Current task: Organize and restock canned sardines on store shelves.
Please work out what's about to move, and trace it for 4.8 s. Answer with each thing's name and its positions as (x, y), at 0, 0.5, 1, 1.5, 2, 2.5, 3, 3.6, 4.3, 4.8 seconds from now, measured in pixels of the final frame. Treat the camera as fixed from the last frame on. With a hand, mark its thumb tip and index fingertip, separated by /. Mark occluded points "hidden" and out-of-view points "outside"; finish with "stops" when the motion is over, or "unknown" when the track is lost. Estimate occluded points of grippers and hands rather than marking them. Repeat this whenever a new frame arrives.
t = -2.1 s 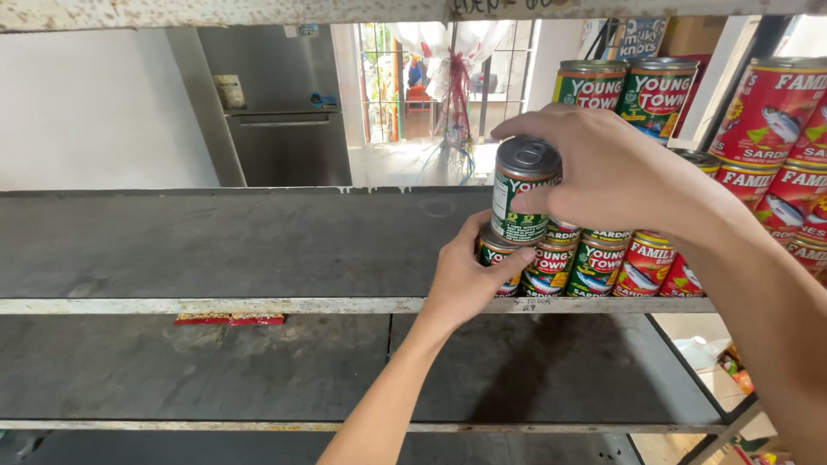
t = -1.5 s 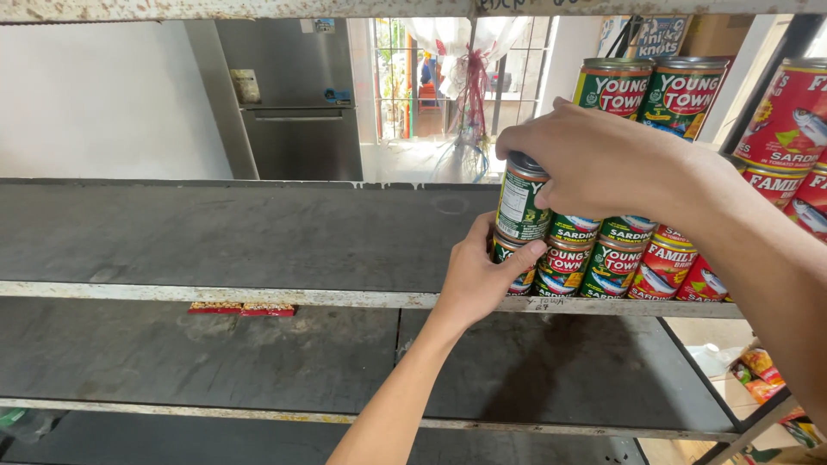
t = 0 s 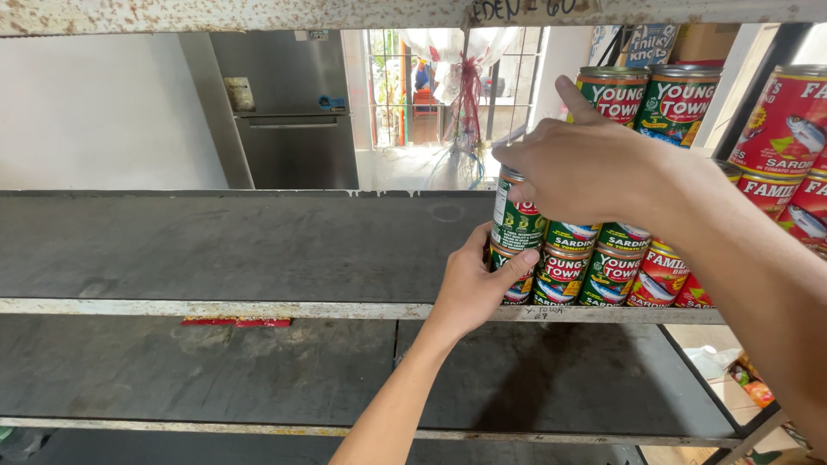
left hand: (534, 254)/(512, 229) (539, 260)/(509, 223) (526, 250)/(511, 227) (524, 256)/(505, 222) (528, 252)/(504, 223) (522, 250)/(494, 220) (510, 247)/(501, 219) (525, 234)/(507, 196) outside unknown
right hand: (523, 194)/(501, 156) (555, 178)/(510, 158) (526, 183)/(520, 170) (522, 199)/(501, 167) (528, 190)/(497, 155) (500, 190)/(521, 170) (520, 152)/(535, 148) (483, 388)/(465, 380) (393, 447)/outside unknown

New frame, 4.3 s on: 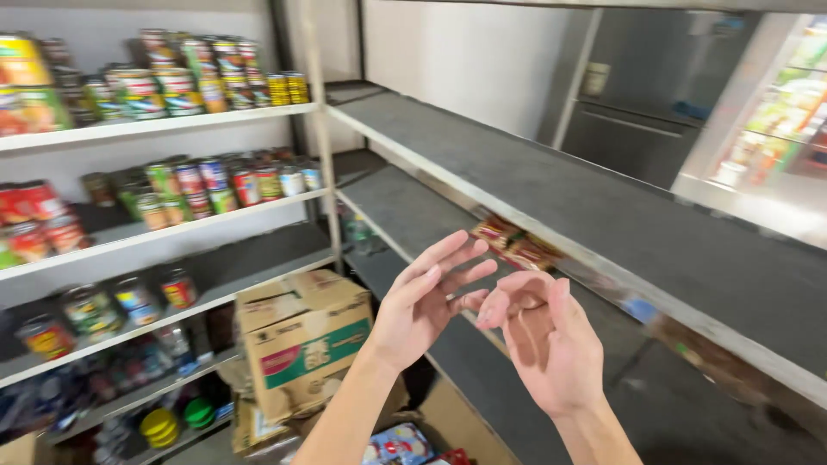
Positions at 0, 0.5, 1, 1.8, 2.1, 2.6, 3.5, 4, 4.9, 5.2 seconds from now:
left hand: (435, 267)/(462, 233) (68, 308)/(124, 259) outside (84, 163)/(115, 153) (98, 149)/(126, 142) (94, 119)/(116, 112) (133, 116)/(115, 85) (139, 124)/(125, 95) (136, 114)/(123, 97) (138, 120)/(128, 102)
right hand: (568, 279)/(506, 289) (255, 268)/(202, 284) (118, 235)/(71, 253) (191, 130)/(162, 142) (191, 123)/(166, 134) (171, 102)/(149, 111) (99, 70)/(99, 67) (100, 78)/(82, 50) (100, 78)/(105, 65) (99, 75)/(110, 66)

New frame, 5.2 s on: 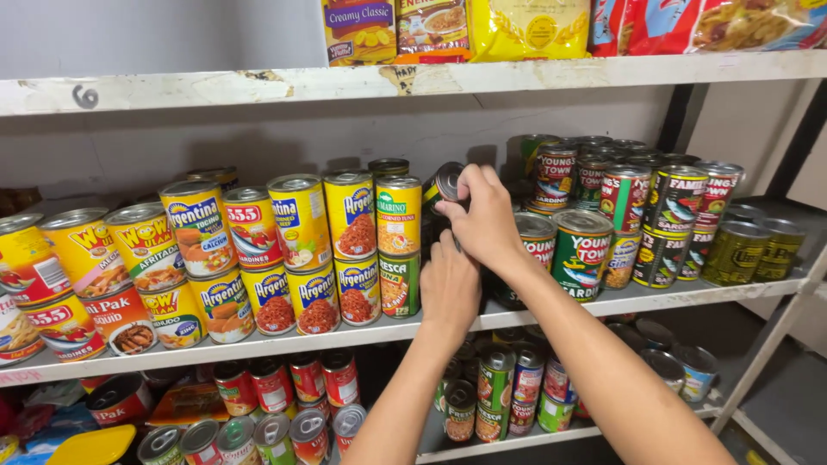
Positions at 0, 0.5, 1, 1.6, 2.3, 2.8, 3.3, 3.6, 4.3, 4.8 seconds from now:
green Young's Town sardine can: hidden (490, 275) (549, 440) outside outside hidden hidden hidden hidden hidden
green Young's Town sardine can: (443, 189) (534, 201) (669, 416) outside outside hidden hidden hidden hidden hidden
left hand: (465, 272)/(461, 242) (512, 284)/(466, 250) (504, 390)/(543, 375) outside outside unknown
right hand: (441, 205)/(465, 194) (528, 213)/(580, 173) (694, 388)/(656, 327) outside outside unknown

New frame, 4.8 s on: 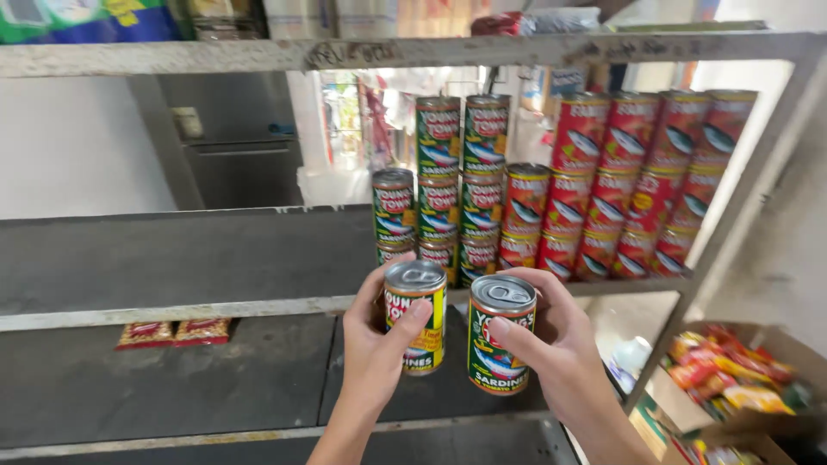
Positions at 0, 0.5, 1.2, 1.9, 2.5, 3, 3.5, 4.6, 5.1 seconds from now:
green Young's Town sardine can: (416, 318) (454, 109) (423, 117) stops
green Young's Town sardine can: (500, 335) (467, 298) (424, 294) (425, 273) (397, 233) (384, 241) (388, 245) (396, 243) (401, 243)
left hand: (427, 303)/(412, 260) (428, 105)/(402, 82) (426, 106)/(391, 90) (363, 165)/(345, 147) (414, 244)/(381, 199) (396, 248)/(367, 214) (401, 255)/(364, 219) (405, 259)/(372, 214) (418, 264)/(381, 219)
right hand: (495, 321)/(500, 279) (482, 274)/(472, 246) (428, 272)/(423, 245) (429, 253)/(423, 222) (405, 217)/(410, 187) (437, 217)/(435, 202) (443, 219)/(438, 206) (452, 227)/(444, 217) (461, 238)/(452, 228)

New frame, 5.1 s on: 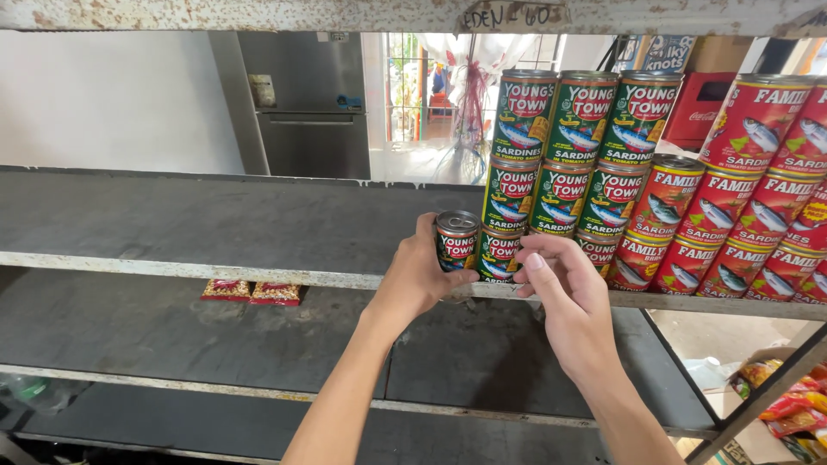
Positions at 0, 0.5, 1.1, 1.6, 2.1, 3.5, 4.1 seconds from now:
left hand: (476, 278)/(441, 220) (442, 295)/(393, 252) outside unknown
right hand: (533, 259)/(524, 244) (528, 312)/(492, 299) (447, 451)/(387, 460) outside unknown

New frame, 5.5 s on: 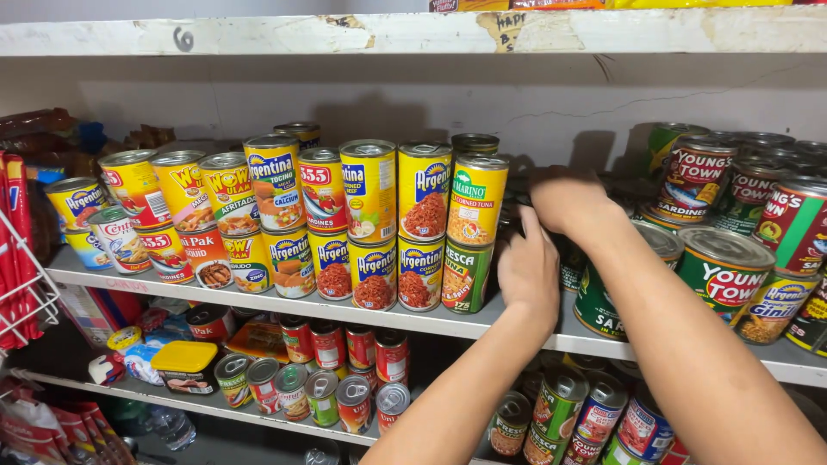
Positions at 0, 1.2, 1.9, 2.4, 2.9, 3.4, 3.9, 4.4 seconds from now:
green Young's Town sardine can: hidden (537, 251) (549, 272) (486, 326) (477, 434) outside hidden hidden
green Young's Town sardine can: hidden hidden (538, 215) (568, 249) outside outside hidden hidden
left hand: (532, 259)/(526, 223) (544, 272)/(540, 259) (561, 297)/(538, 268) (483, 304)/(450, 262) (460, 372)/(509, 394) outside unknown
right hand: (539, 199)/(542, 194) (540, 195)/(536, 188) (539, 228)/(546, 175) (596, 230)/(616, 188) (629, 454)/(608, 385) outside unknown

